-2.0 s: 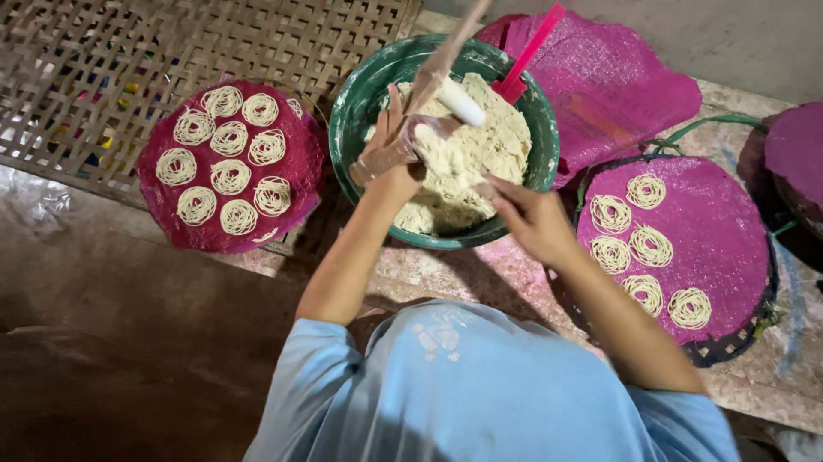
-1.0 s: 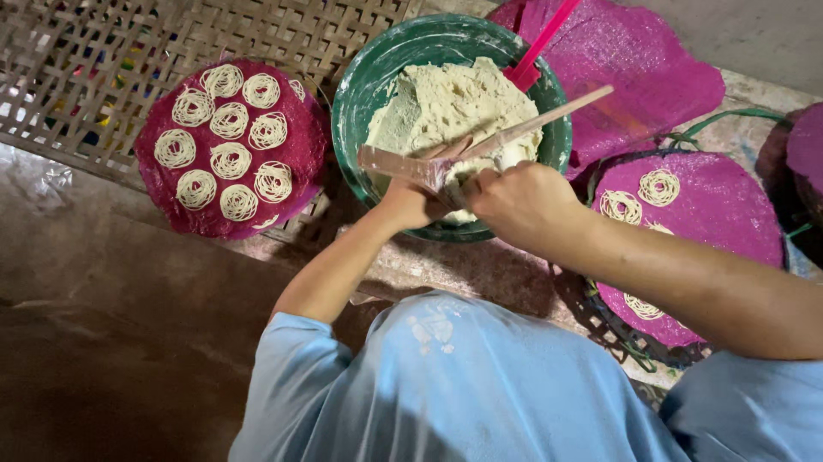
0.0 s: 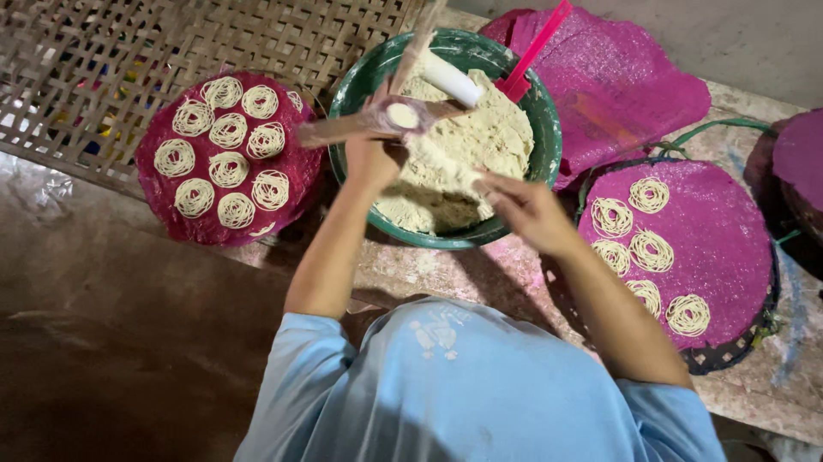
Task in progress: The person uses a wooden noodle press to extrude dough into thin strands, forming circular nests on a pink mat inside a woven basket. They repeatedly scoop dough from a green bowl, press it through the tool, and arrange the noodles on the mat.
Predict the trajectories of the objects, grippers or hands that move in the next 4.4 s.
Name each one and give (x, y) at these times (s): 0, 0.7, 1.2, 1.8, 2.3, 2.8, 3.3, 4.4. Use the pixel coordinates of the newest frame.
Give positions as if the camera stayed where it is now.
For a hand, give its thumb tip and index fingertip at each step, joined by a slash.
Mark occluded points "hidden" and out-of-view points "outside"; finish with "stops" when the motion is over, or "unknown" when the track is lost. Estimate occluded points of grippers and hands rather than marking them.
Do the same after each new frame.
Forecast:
wooden noodle press: (399, 109) (382, 101) (382, 103) (590, 256) (657, 334) (812, 342) outside (732, 282)
flat wooden dough stick: (453, 167) (463, 113) (433, 134) (425, 151) stops
dark woven basket with pink lining: (675, 261) (675, 261) (675, 261) (675, 261) (675, 261) (674, 255) (650, 246) (692, 243)
left hand: (399, 128)/(392, 78) (392, 134)/(402, 121) (395, 132)/(394, 126) (541, 293)/(552, 234) (631, 358)/(647, 332) (620, 275)/(588, 221) (567, 202)/(551, 173) (671, 193)/(713, 180)
right hand: (495, 191)/(484, 173) (475, 123)/(469, 104) (442, 143)/(430, 129) (718, 234)/(673, 155) (694, 363)/(757, 318) (770, 435)/(726, 348) outside (790, 321)/(712, 338)

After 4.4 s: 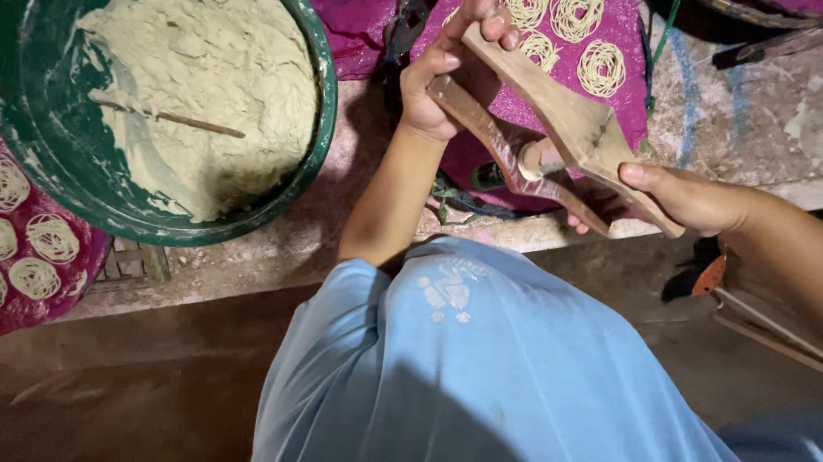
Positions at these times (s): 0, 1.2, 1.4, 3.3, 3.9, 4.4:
wooden noodle press: (553, 144) (532, 95) (537, 92) (575, 49) (610, 57) (569, 152)
left hand: (446, 58)/(485, 17) outside (444, 31)/(475, 53) outside (493, 131)/(495, 73) (471, 42)/(500, 73)
right hand: (622, 165)/(568, 198) (592, 129)/(574, 172) (599, 126)/(575, 172) (635, 82)/(622, 130) (665, 102)/(627, 133) (621, 181)/(611, 218)

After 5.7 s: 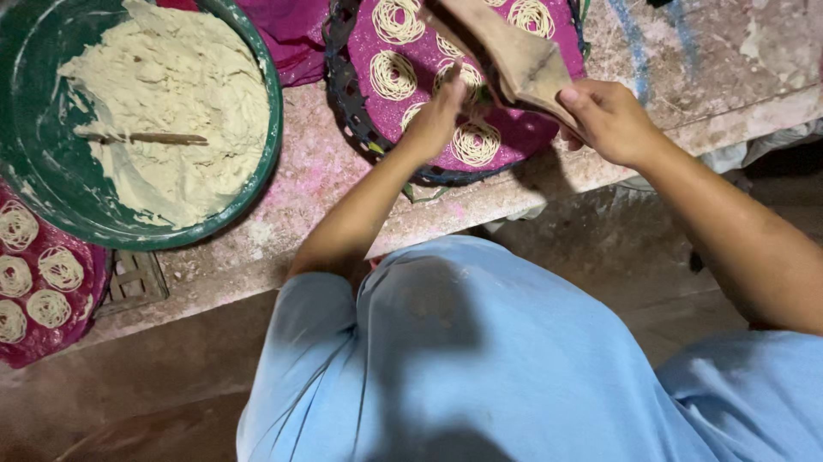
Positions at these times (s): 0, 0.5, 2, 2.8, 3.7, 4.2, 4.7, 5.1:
wooden noodle press: (514, 62) (599, 54) (554, 46) (541, 22) outside (423, 245) (196, 269) (100, 194)
left hand: (465, 88)/(469, 70) (431, 73)/(437, 51) outside outside (493, 97)/(502, 25) (459, 208)/(486, 159) (179, 317)/(213, 250) (138, 229)/(159, 212)
right hand: (568, 90)/(561, 119) (650, 95)/(584, 110) (605, 63)/(595, 118) (593, 29)/(605, 78) (636, 8)/(621, 50) (515, 242)/(509, 105) (379, 244)/(386, 220) (74, 94)/(17, 60)

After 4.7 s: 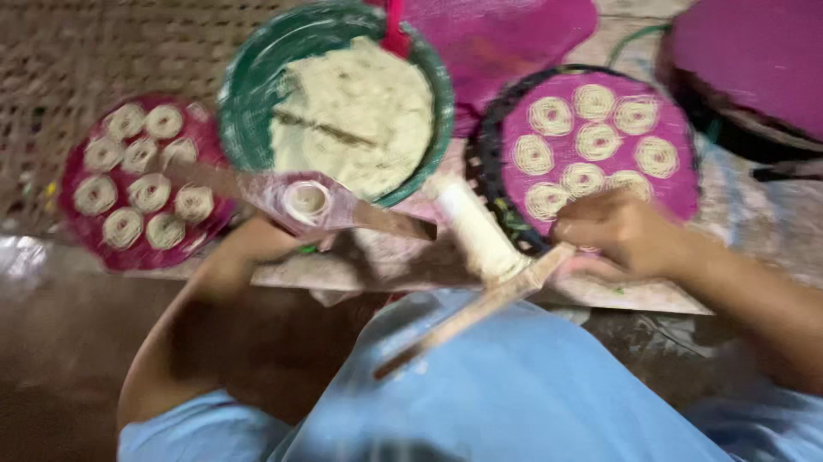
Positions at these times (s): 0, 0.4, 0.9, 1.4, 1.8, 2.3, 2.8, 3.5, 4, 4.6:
wooden noodle press: (386, 231) (291, 155) (235, 127) (233, 137) (232, 126) (336, 135) (285, 113) (333, 145) (305, 137) (216, 109)
flat wooden dough stick: (327, 131) (325, 125) (323, 117) (317, 128) (377, 168) (346, 133) (325, 108) (333, 149) (310, 151) (349, 154)
left hand: (351, 264)/(385, 225) (303, 191)/(319, 185) (268, 134)/(255, 125) (266, 140)/(262, 134) (260, 127)/(250, 118) (353, 156)/(332, 105) (318, 129)/(289, 92) (353, 172)/(337, 124) (320, 159)/(299, 113) (253, 130)/(243, 110)
right hand: (555, 262)/(558, 248) (364, 80)/(352, 47) (331, 115)/(339, 111) (321, 134)/(335, 135) (382, 174)/(365, 168) (377, 134)/(380, 127) (374, 135)/(367, 115) (364, 166)/(356, 157) (344, 152)/(332, 145) (374, 168)/(357, 151)

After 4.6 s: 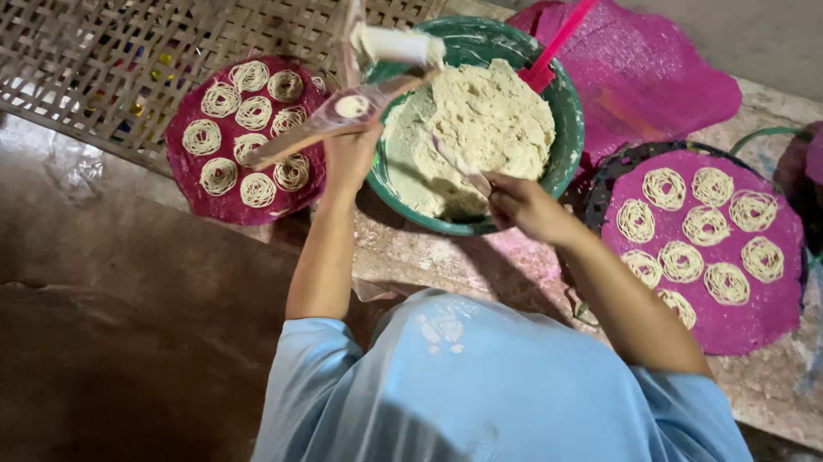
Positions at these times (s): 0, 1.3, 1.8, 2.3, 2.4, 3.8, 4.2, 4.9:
wooden noodle press: (358, 92) (745, 314) outside (775, 298) (757, 294) (716, 247) (711, 250) (798, 297)
flat wooden dough stick: (465, 169) (450, 161) stops
dark woven basket with pink lining: (697, 244) (689, 239) (666, 236) (693, 237) stops
left hand: (384, 122)/(380, 100) (674, 312)/(680, 268) (595, 253)/(583, 206) unknown
right hand: (491, 191)/(475, 169) (761, 425)/(725, 349) outside outside/(741, 328) outside/(715, 337) (767, 286)/(736, 324) (765, 298)/(717, 313) outside/(751, 320)

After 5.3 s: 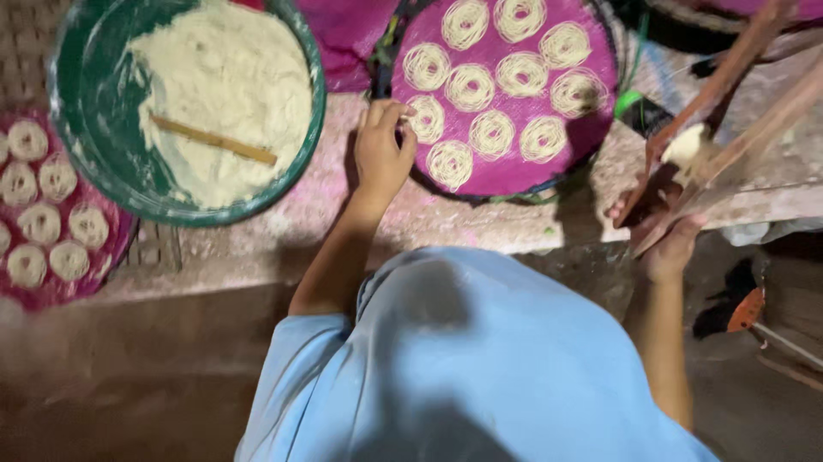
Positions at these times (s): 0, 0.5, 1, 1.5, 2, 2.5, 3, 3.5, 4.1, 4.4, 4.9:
wooden noodle press: (701, 151) (752, 254) (780, 263) (705, 167) (511, 138) (462, 97) (472, 93) (472, 70) (498, 51) (458, 37) (440, 14)
round pink mesh mat: hidden outside outside (501, 86) (510, 92) stops
left hand: (413, 128)/(417, 114) (669, 7)/outside outside (487, 169)/(502, 161) (396, 39)/(467, 23) (350, 22)/(378, 29) (354, 20)/(382, 27) (396, 40)/(440, 62) (398, 100)/(387, 56) outside outside
right hand: (710, 222)/(651, 177) (738, 302)/(706, 251) (758, 305)/(739, 258) (689, 232)/(657, 181) (585, 163)/(542, 196) (513, 117)/(532, 160) (517, 104)/(540, 147) (514, 94)/(528, 125) (545, 77)/(531, 102) (510, 40)/(529, 92) (487, 18)/(507, 51)

